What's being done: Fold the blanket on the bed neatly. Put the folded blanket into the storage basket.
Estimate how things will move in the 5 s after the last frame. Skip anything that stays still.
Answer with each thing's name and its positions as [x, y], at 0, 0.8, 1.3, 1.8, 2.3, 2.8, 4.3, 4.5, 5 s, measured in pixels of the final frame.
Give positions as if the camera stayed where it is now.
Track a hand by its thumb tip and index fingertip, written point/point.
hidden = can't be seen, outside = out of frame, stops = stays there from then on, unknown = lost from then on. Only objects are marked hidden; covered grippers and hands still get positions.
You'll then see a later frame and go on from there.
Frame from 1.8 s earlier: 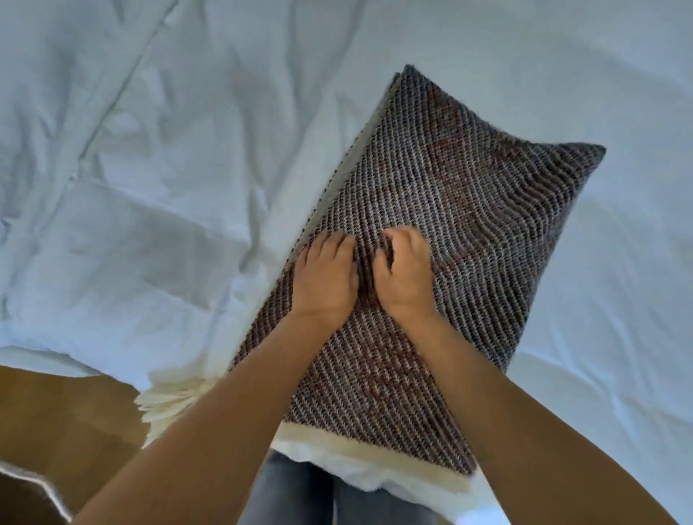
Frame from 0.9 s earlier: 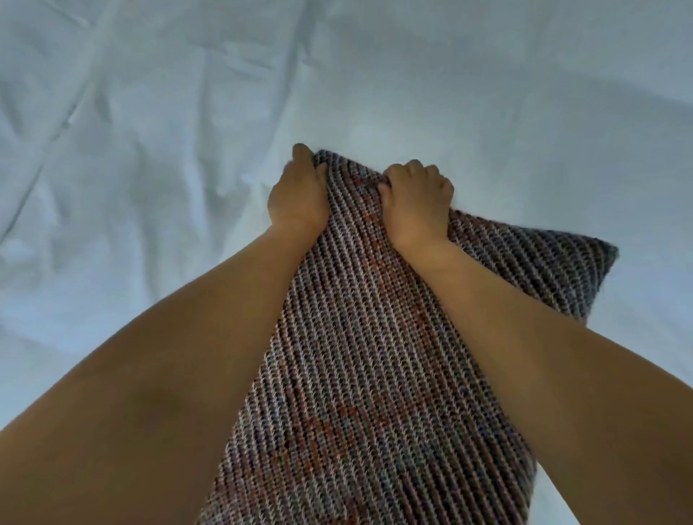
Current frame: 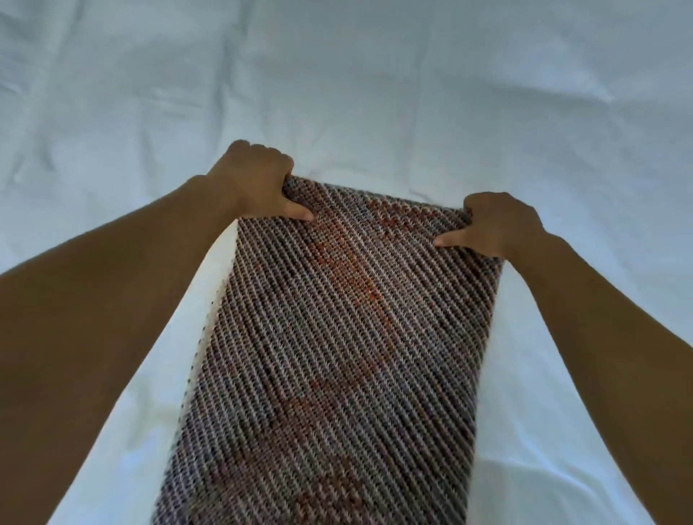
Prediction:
dark knitted blanket with tassels: [341, 390] outside outside [320, 519] outside outside hidden hidden hidden
left hand: [318, 217]/[275, 186] outside outside [291, 450]/[262, 398] outside outside/[139, 480] unknown
right hand: [428, 239]/[465, 225] outside outside [380, 461]/[407, 413] outside/[330, 516] outside/[465, 507] unknown

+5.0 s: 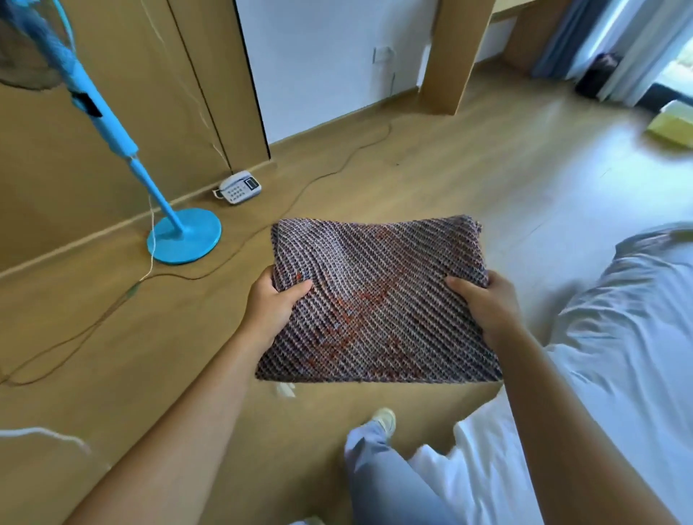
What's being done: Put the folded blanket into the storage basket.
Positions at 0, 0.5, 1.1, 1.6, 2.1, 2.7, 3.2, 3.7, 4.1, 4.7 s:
dark knitted blanket with tassels: [379, 303] [478, 187] [565, 118] [631, 84] [671, 57] outside outside outside outside [692, 120]
left hand: [311, 279]/[300, 268] [434, 149]/[429, 141] [539, 75]/[536, 70] [611, 48]/[606, 44] [659, 21]/[655, 20] outside outside outside outside [678, 106]/[673, 105]
right hand: [447, 276]/[457, 271] [544, 161]/[551, 164] [625, 97]/[632, 102] [688, 62]/[691, 66] outside outside outside outside outside outside

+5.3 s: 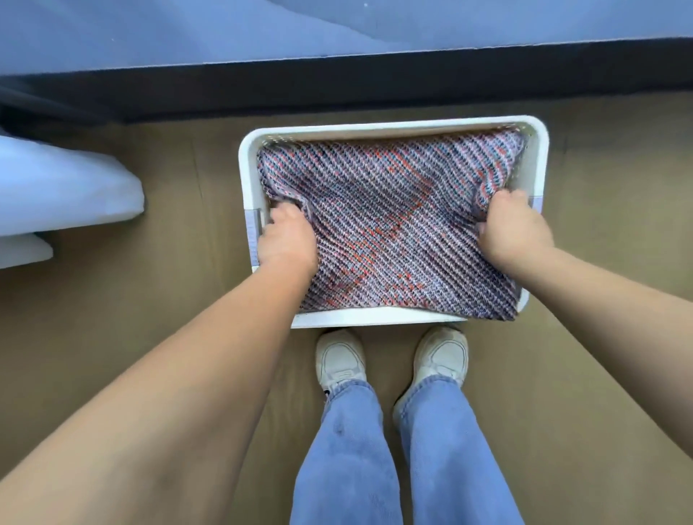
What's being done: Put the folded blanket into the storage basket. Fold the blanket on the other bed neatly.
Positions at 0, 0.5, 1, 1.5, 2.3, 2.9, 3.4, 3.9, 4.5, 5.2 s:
dark knitted blanket with tassels: [392, 225] [386, 220] [382, 217] [385, 219] [386, 181] [386, 181] hidden hidden hidden hidden
left hand: [296, 233]/[278, 203] [334, 284]/[318, 205] [362, 250]/[335, 155] [350, 258]/[335, 163] outside unknown
right hand: [483, 224]/[503, 196] [421, 282]/[446, 195] [407, 244]/[414, 179] [401, 259]/[394, 164] unknown

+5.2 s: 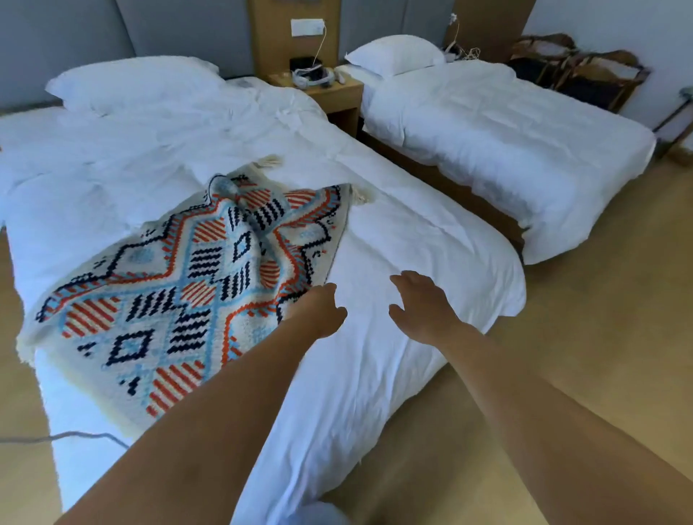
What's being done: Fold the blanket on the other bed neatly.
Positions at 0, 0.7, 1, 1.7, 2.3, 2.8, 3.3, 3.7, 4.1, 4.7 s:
cream geometric-patterned blanket with tassels: [198, 290] [198, 290] [198, 290] [233, 283] [260, 257] [324, 259] [320, 252] [320, 252] [322, 247] [352, 202]
left hand: [343, 306]/[330, 282] [379, 214]/[363, 206] [367, 211]/[351, 209] [335, 235]/[328, 232] [399, 240]/[397, 243] [475, 259]/[469, 255] [436, 208]/[437, 213] [382, 186]/[368, 191] [362, 199]/[339, 198] [392, 177]/[382, 168]
right hand: [392, 302]/[395, 277] [413, 190]/[403, 179] [390, 190]/[376, 182] [343, 207]/[336, 206] [409, 222]/[403, 219] [473, 231]/[466, 230] [447, 204]/[454, 202] [369, 177]/[371, 181] [327, 181]/[329, 185] [379, 150]/[382, 154]

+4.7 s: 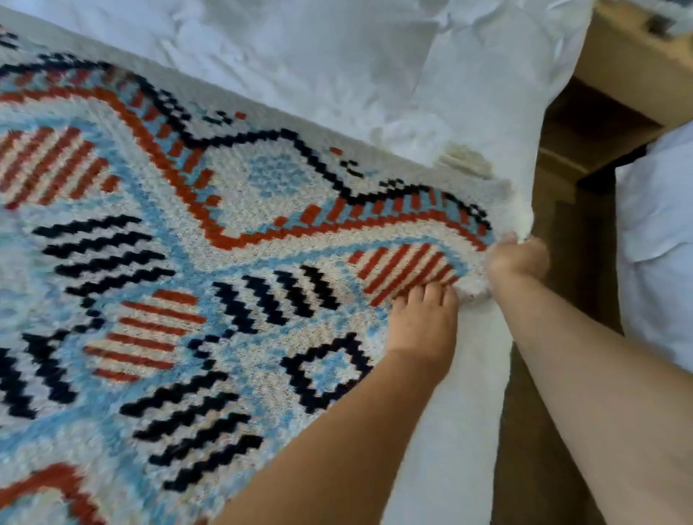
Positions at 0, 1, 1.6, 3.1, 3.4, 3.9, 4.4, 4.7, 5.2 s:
cream geometric-patterned blanket with tassels: [119, 281] outside outside outside hidden outside outside outside outside
left hand: [430, 321]/[442, 276] outside outside outside unknown
right hand: [513, 232]/[516, 244] [391, 431]/[413, 412] outside outside outside outside outside outside outside

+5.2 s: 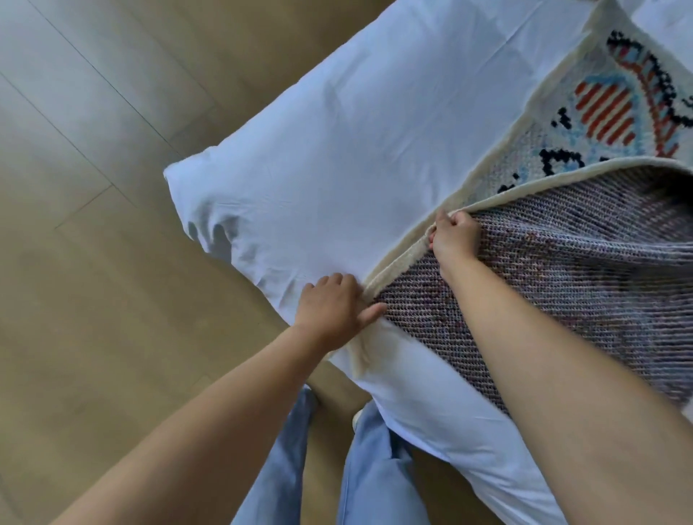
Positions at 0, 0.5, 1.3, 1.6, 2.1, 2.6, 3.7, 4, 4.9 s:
cream geometric-patterned blanket with tassels: [574, 265] [567, 283] [563, 283] [570, 279] [568, 267] [568, 267] [568, 267] [558, 256] [617, 208]
left hand: [380, 301]/[351, 291] [338, 324]/[323, 332] [470, 171]/[467, 169] [487, 131]/[487, 136] [510, 95]/[521, 103] [568, 20]/[591, 27] [660, 80]/[662, 92] [673, 189]/outside outside
right hand: [440, 209]/[435, 225] [416, 228]/[409, 245] [481, 184]/[470, 204] [504, 168]/[496, 174] [514, 135]/[513, 127] [563, 49]/[563, 66] [637, 107]/[634, 124] [657, 151]/[646, 166] [563, 21]/[555, 36]

